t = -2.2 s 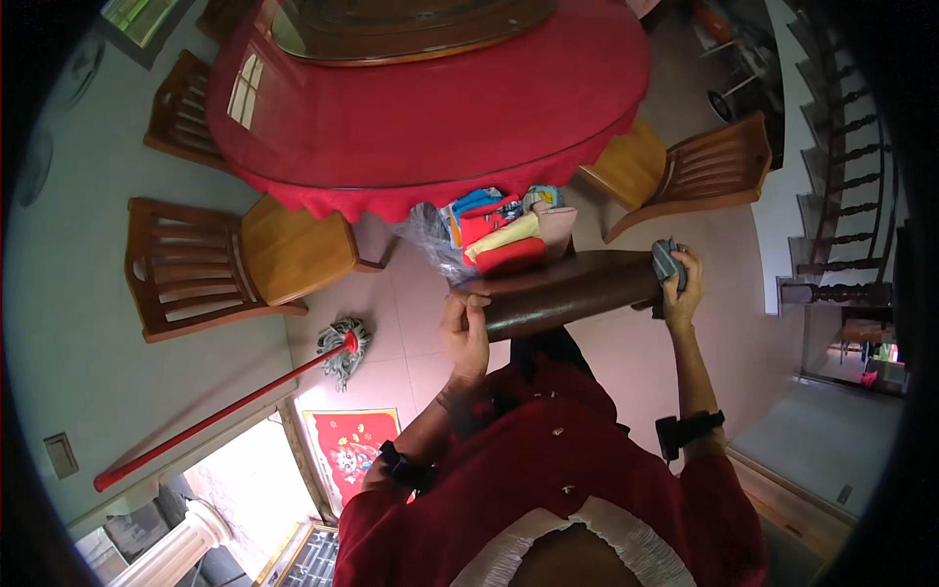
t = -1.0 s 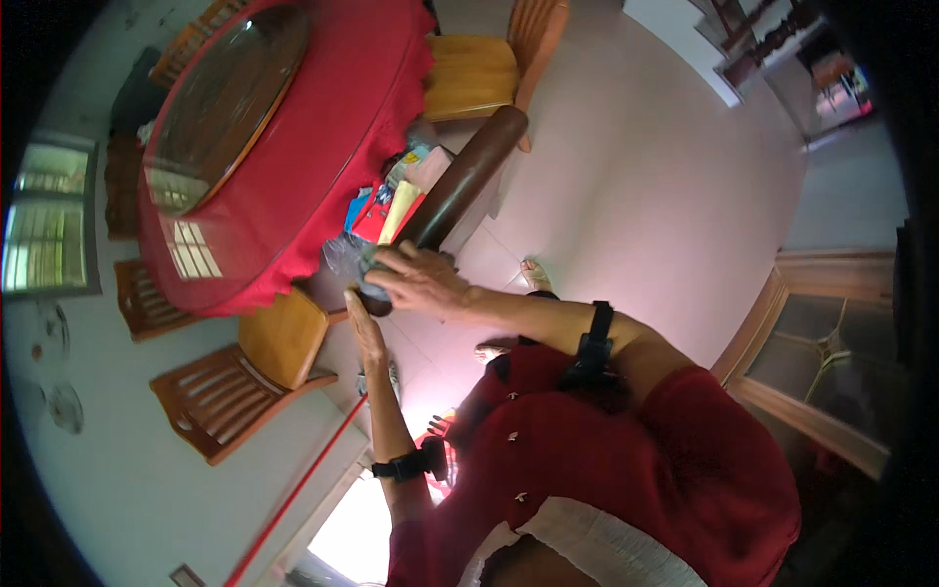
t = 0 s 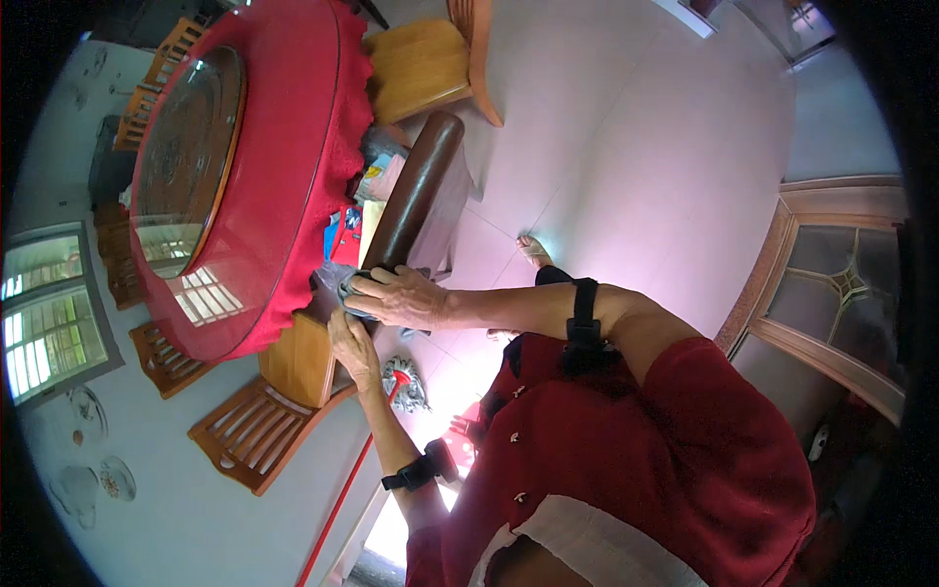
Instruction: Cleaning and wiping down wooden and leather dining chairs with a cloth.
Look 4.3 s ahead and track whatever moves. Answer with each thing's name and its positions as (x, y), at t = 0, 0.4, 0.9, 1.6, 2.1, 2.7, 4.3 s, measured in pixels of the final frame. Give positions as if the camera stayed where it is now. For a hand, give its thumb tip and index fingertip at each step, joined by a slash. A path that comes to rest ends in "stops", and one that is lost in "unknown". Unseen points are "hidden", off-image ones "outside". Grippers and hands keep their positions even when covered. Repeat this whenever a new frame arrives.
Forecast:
grey cleaning cloth: (357, 289) (436, 117) (342, 307) (437, 157) (475, 161) (481, 180) (406, 328)
left hand: (349, 314)/(345, 300) (350, 311)/(347, 294) (320, 319)/(311, 294) (399, 262)/(374, 244) (464, 195)/(416, 164) (470, 203)/(419, 179) (407, 355)/(399, 348)
right hand: (375, 305)/(360, 290) (447, 135)/(433, 110) (361, 327)/(343, 314) (441, 144)/(424, 128) (453, 141)/(436, 136) (460, 162)/(452, 161) (400, 311)/(402, 324)

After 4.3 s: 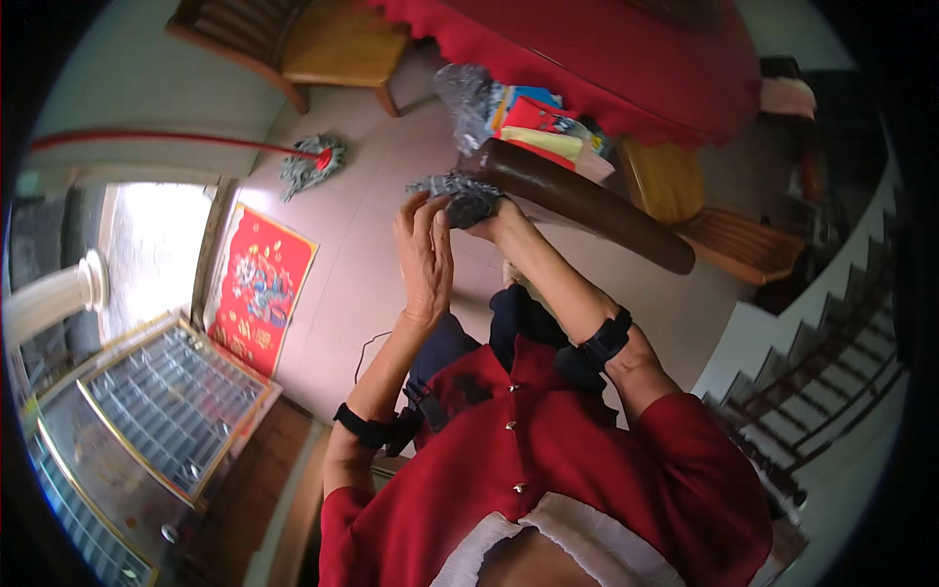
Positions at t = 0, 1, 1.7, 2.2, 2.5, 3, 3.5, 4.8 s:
grey cleaning cloth: (461, 198) (536, 222) (522, 180) (539, 182) (538, 177) (493, 182) (489, 170) (457, 172)
left hand: (452, 217)/(452, 202) (545, 229)/(521, 213) (529, 184)/(503, 181) (543, 182)/(519, 184) (543, 180)/(512, 180) (494, 180)/(478, 185) (503, 177)/(480, 177) (469, 178)/(451, 167)
right hand: (462, 180)/(446, 182) (601, 234)/(580, 215) (570, 186)/(551, 140) (568, 186)/(549, 141) (568, 188)/(551, 142) (588, 192)/(577, 139) (614, 194)/(611, 126) (637, 213)/(650, 126)

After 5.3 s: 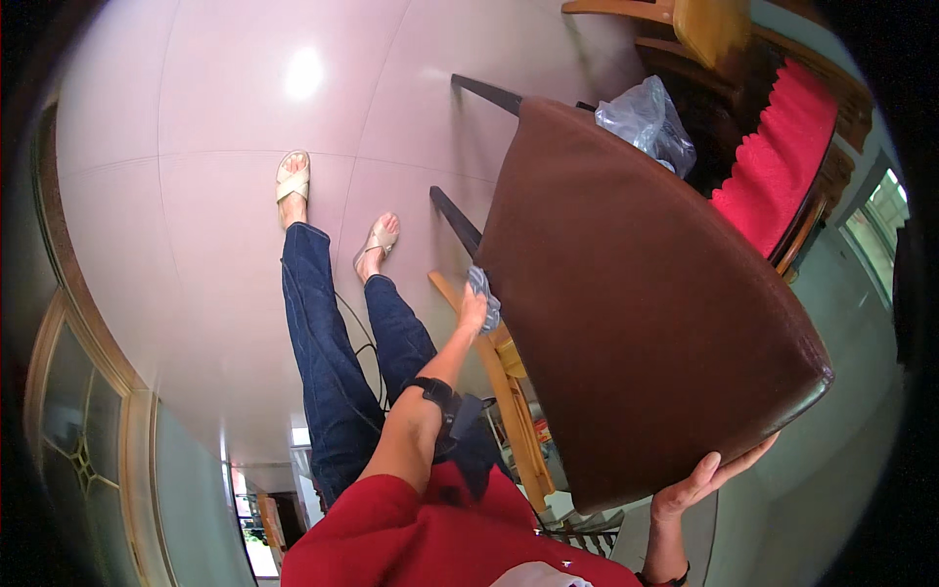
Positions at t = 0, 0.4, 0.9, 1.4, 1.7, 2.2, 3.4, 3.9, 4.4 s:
grey cleaning cloth: (486, 298) (650, 189) (537, 140) (656, 443) (510, 244) (554, 345) (756, 387) (836, 176) hidden
left hand: (480, 287)/(471, 267) (631, 217)/(632, 180) (533, 158)/(530, 125) (630, 441)/(664, 439) (518, 263)/(509, 234) (561, 353)/(545, 317) (734, 401)/(774, 370) (851, 189)/(826, 141) unknown
right hand: (720, 457)/(772, 429) (729, 446)/(781, 415) (736, 455)/(786, 421) (735, 444)/(789, 414) (738, 446)/(793, 415) (713, 425)/(770, 397) (665, 401)/(705, 372) (689, 379)/(697, 354) unknown

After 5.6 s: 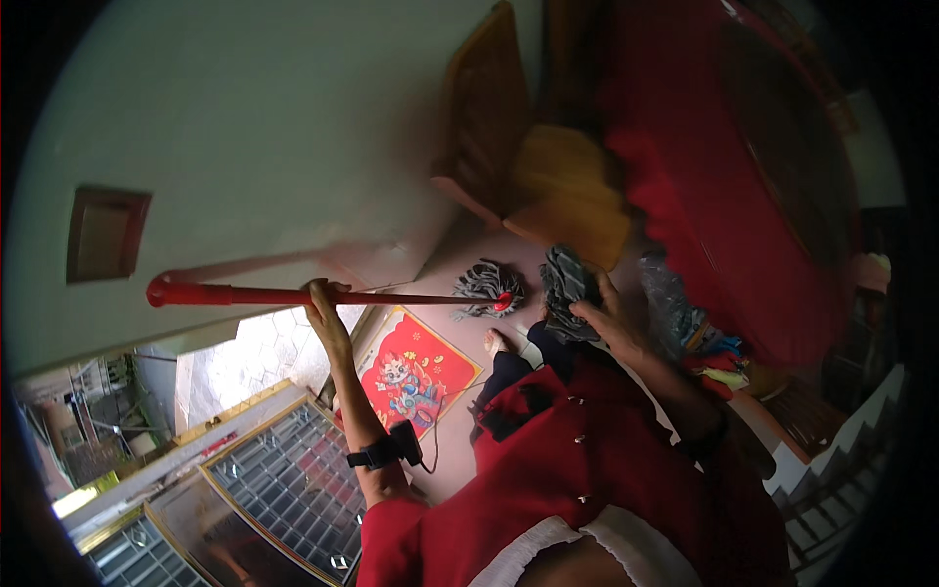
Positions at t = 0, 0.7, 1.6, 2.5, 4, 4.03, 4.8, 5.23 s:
grey cleaning cloth: (569, 291) (633, 282) (598, 323) (639, 430) (666, 468) (668, 466) (636, 455) (521, 366)
wooden slat-back dining chair: (521, 161) (511, 165) (540, 209) (580, 294) (608, 366) (610, 368) (600, 380) (595, 379)
left hand: (308, 287)/(328, 278) (408, 149)/(410, 155) (512, 262)/(515, 254) (643, 405)/(619, 387) (600, 418)/(601, 415) (597, 418)/(597, 415) (481, 376)/(475, 347) (508, 372)/(514, 343)
right hand: (575, 306)/(575, 263) (638, 297)/(644, 265) (601, 316)/(594, 301) (636, 435)/(652, 395) (662, 460)/(676, 432) (664, 460)/(680, 432) (637, 454)/(654, 433) (515, 376)/(543, 355)

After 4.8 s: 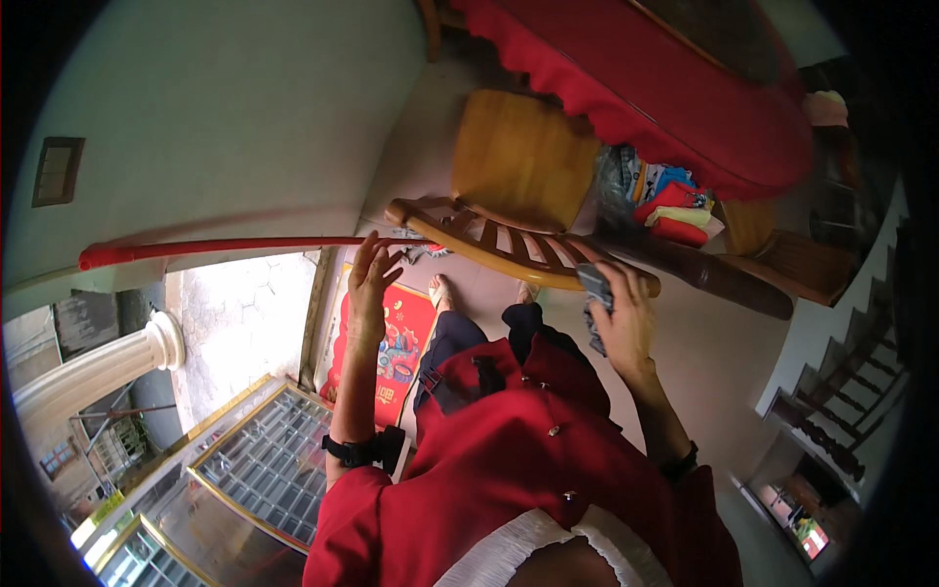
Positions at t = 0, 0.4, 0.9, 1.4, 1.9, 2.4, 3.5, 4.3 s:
grey cleaning cloth: (596, 298) (412, 222) (532, 275) (552, 277) (427, 230) (620, 287) (627, 291) (447, 232)
wooden slat-back dining chair: (511, 217) (506, 217) (522, 223) (509, 218) (520, 215) (511, 213) (509, 215) (523, 203)
left hand: (380, 250)/(375, 231) (402, 233)/(402, 205) (422, 185)/(413, 166) (417, 177)/(426, 170) (411, 171)/(431, 171) (393, 169)/(414, 166) (387, 171)/(413, 170) (403, 170)/(430, 174)
right hand: (599, 300)/(604, 262) (413, 238)/(427, 199) (537, 296)/(538, 261) (550, 278)/(566, 255) (430, 232)/(443, 208) (616, 289)/(629, 267) (618, 292)/(631, 265) (447, 236)/(457, 213)

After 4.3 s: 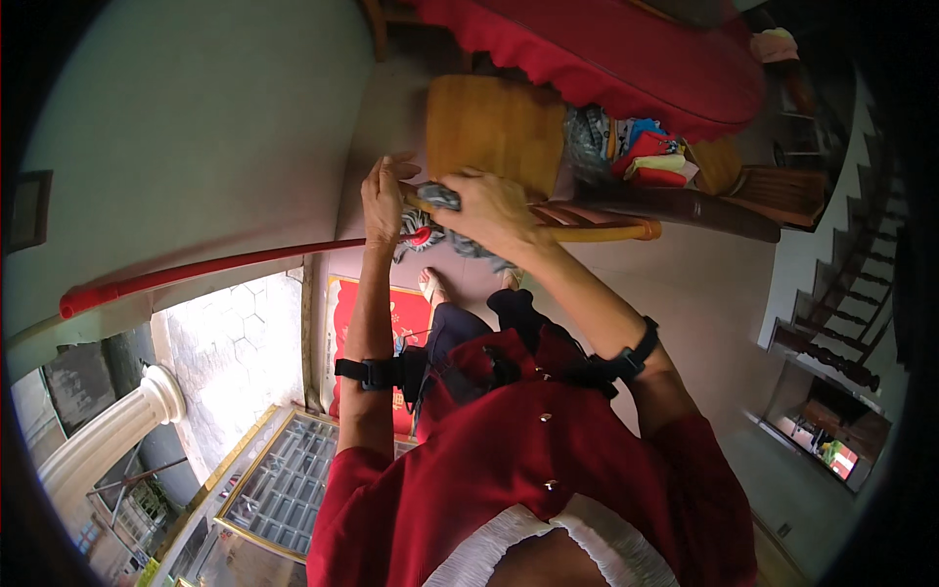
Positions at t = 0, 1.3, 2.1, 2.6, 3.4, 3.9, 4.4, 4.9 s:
grey cleaning cloth: (443, 210) (471, 212) (490, 210) (488, 202) (523, 171) (504, 181) (505, 229) (530, 240)
red-handled string mop: (271, 254) (264, 253) (225, 407) (298, 501) (360, 507) (363, 492) stops
left hand: (386, 157)/(412, 158) (238, 238)/(243, 239) (142, 510)/(181, 510) outside (342, 548)/(357, 546) (361, 526)/(383, 532) (422, 306)/(410, 293) (512, 278)/(519, 273)
right hand: (445, 213)/(449, 190) (460, 201)/(464, 180) (469, 187)/(471, 168) (458, 175)/(459, 155) (493, 143)/(499, 121) (474, 150)/(485, 129) (507, 222)/(496, 189) (534, 243)/(519, 210)

